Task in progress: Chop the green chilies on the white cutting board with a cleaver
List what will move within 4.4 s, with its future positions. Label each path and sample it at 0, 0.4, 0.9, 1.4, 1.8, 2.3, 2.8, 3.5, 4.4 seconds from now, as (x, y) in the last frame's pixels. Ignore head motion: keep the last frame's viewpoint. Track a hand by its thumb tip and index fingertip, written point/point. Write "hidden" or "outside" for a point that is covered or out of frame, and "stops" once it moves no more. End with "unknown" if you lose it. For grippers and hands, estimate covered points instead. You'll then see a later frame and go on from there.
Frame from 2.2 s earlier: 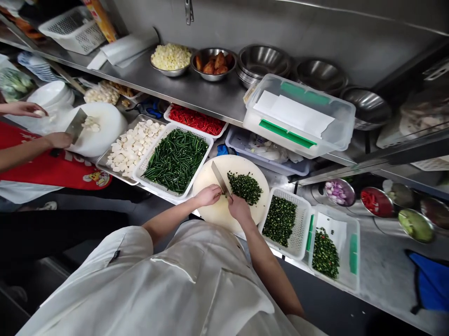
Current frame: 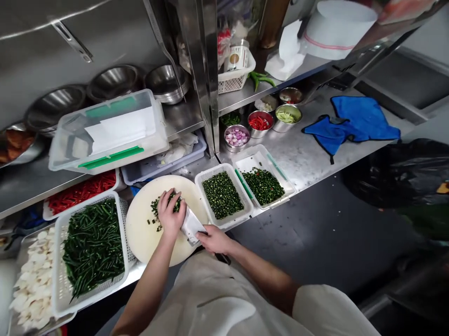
steel cleaver with black handle: (194, 228) (240, 203) (195, 199) (188, 207) (168, 219) (229, 187) (237, 191) (176, 219) (177, 217)
pile of chopped green chilies: (170, 205) (219, 190) (163, 206) (166, 209) (156, 207) (216, 192) (220, 200) hidden hidden
left hand: (181, 203)/(180, 195) (223, 185)/(225, 179) (176, 228)/(163, 213) (178, 209)/(167, 196) (160, 204)/(157, 197) (220, 188)/(222, 187) (220, 202)/(220, 202) (111, 227)/(95, 224) (91, 248)/(88, 238)
right hand: (195, 237)/(199, 241) (240, 217)/(241, 223) (204, 215)/(205, 215) (192, 219)/(201, 221) (168, 231)/(175, 232) (233, 206)/(234, 211) (240, 210)/(249, 216) (190, 233)/(191, 232) (187, 230)/(190, 232)

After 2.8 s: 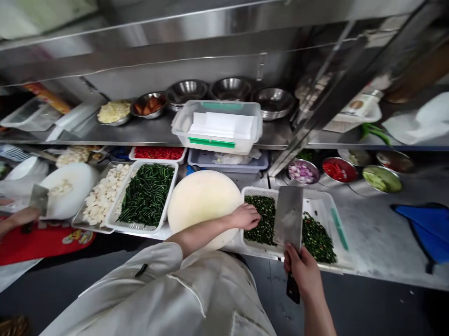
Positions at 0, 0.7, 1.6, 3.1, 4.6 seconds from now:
steel cleaver with black handle: (289, 222) (211, 210) (214, 208) (207, 228) (234, 219)
handful of whole green chilies: hidden hidden (142, 189) (210, 205) (202, 200)
left hand: (259, 220)/(259, 220) (161, 185)/(153, 176) (146, 191)/(147, 184) (212, 206)/(208, 189) (219, 210)/(222, 192)
right hand: (286, 241)/(291, 254) (219, 229)/(218, 229) (217, 225)/(218, 228) (226, 222)/(227, 222) (233, 239)/(231, 240)

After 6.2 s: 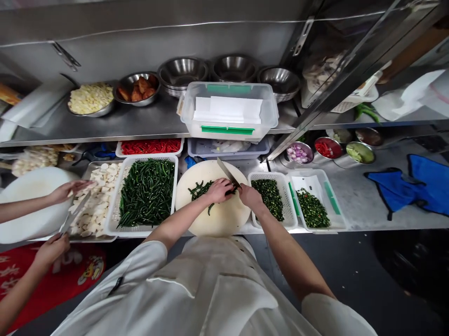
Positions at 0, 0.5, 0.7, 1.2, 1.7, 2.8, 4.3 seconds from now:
steel cleaver with black handle: (229, 175) (226, 178) (225, 179) (225, 178) (221, 177) (219, 180) (227, 182)
left hand: (230, 195)/(231, 191) (229, 197)/(231, 192) (228, 197)/(230, 193) (225, 197)/(228, 195) (224, 198)/(226, 195) (218, 200)/(220, 198) (221, 197)/(222, 190)

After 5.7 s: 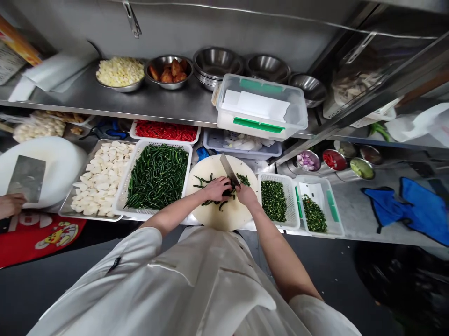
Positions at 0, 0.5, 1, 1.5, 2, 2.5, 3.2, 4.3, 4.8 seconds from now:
steel cleaver with black handle: (229, 172) (228, 170) (239, 175) (239, 176) (240, 175) (234, 170) (230, 170) (226, 172) (235, 175)
left hand: (229, 199)/(231, 191) (228, 189)/(228, 182) (234, 191)/(233, 176) (236, 190)/(236, 181) (232, 191)/(233, 188) (233, 191)/(232, 188) (231, 193)/(232, 189) (227, 193)/(229, 191) (226, 190)/(222, 174)
right hand: (238, 188)/(238, 190) (235, 183)/(235, 185) (248, 189)/(246, 189) (247, 190)/(245, 189) (248, 190)/(246, 189) (243, 187)/(242, 187) (239, 186)/(239, 187) (233, 187)/(233, 188) (242, 189)/(241, 191)

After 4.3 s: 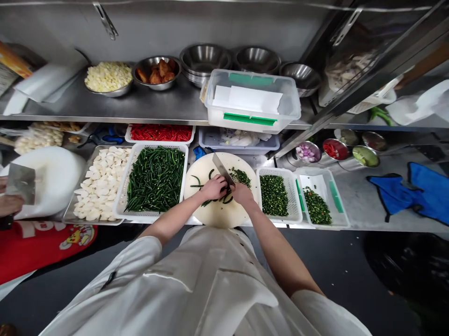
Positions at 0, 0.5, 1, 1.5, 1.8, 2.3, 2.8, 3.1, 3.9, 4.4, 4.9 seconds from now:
steel cleaver with black handle: (223, 171) (233, 173) (238, 176) (240, 172) (242, 169) (237, 176) (242, 174) (243, 174) (228, 169) (226, 170) (224, 171)
handful of whole green chilies: (218, 191) (220, 190) (222, 188) (220, 184) (218, 181) (217, 187) stops
left hand: (226, 191)/(227, 189) (225, 188)/(220, 173) (232, 195)/(230, 178) unknown
right hand: (231, 185)/(232, 186) (240, 186)/(240, 188) (247, 190)/(246, 191) unknown

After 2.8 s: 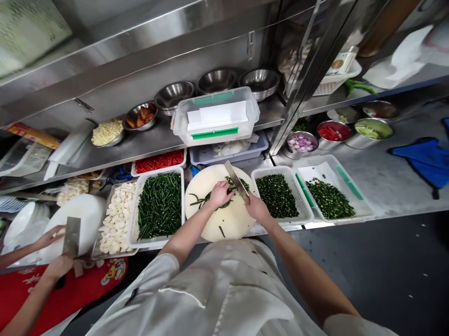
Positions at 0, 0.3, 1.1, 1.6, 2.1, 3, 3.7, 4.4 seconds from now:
steel cleaver with black handle: (237, 182) (237, 182) (222, 180) (221, 182) (220, 183) (218, 185) (215, 186) (228, 185)
handful of whole green chilies: (217, 198) (218, 199) (220, 201) (219, 200) (219, 200) (217, 203) (213, 207) (216, 202)
left hand: (233, 193)/(232, 189) (233, 194)/(231, 190) (229, 207)/(231, 197) (227, 207)/(229, 200) (226, 206)/(228, 202) (223, 208)/(226, 203) (220, 207)/(222, 203) (224, 203)/(220, 189)
right hand: (245, 198)/(246, 197) (246, 197)/(246, 196) (233, 193)/(235, 193) (233, 196)/(235, 196) (229, 196)/(233, 197) (228, 199)/(231, 200) (225, 200)/(228, 201) (237, 197)/(238, 199)

